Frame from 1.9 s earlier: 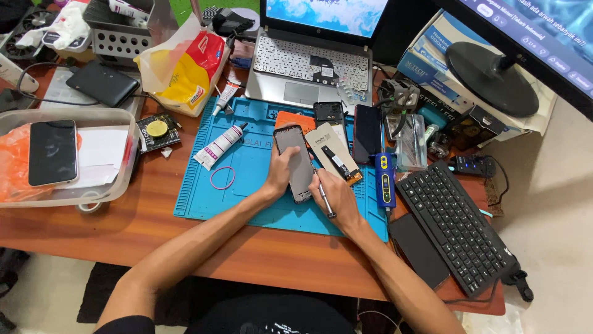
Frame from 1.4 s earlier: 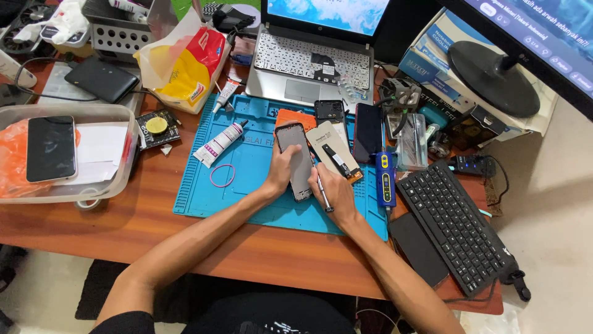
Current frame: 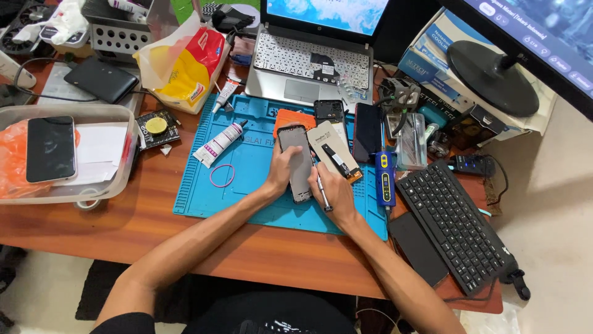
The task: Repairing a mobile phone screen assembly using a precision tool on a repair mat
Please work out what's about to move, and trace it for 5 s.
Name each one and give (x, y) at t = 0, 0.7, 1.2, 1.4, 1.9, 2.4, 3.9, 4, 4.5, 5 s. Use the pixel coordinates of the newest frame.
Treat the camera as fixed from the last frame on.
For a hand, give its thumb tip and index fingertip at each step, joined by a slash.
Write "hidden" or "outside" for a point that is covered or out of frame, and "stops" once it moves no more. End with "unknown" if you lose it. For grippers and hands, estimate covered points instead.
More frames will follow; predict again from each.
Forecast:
left hand: (299, 149)/(298, 135) (306, 143)/(300, 123) (307, 146)/(303, 129) (306, 146)/(302, 129) (306, 144)/(305, 129) (305, 142)/(300, 127) (305, 142)/(298, 124) (305, 143)/(298, 127) (299, 143)/(296, 128) (303, 138)/(288, 121)

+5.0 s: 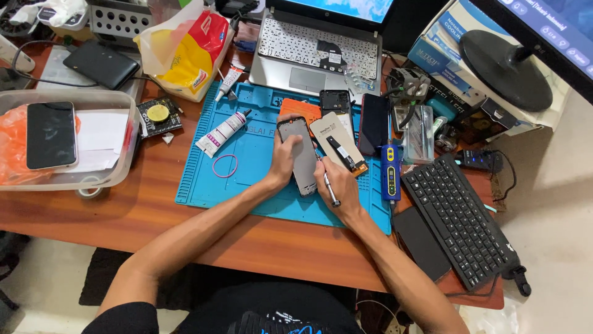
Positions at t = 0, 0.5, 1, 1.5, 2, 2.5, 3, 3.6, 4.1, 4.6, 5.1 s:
left hand: (309, 129)/(293, 111) (311, 135)/(306, 116) (305, 135)/(297, 114) (303, 136)/(299, 116) (310, 136)/(303, 115) (303, 142)/(300, 119) stops

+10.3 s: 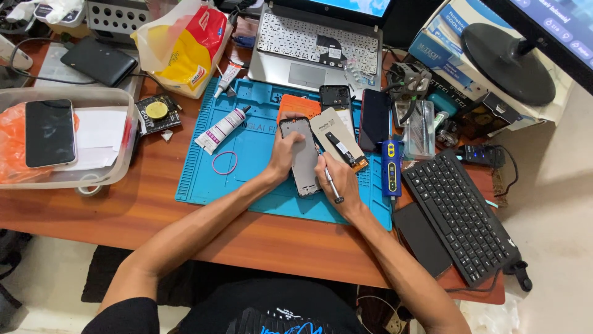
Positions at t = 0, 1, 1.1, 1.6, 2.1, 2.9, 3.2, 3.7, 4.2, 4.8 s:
left hand: (304, 131)/(301, 120) (311, 142)/(310, 120) (310, 141)/(310, 118) (301, 132)/(303, 120) (305, 140)/(306, 121) (302, 133)/(300, 115) stops

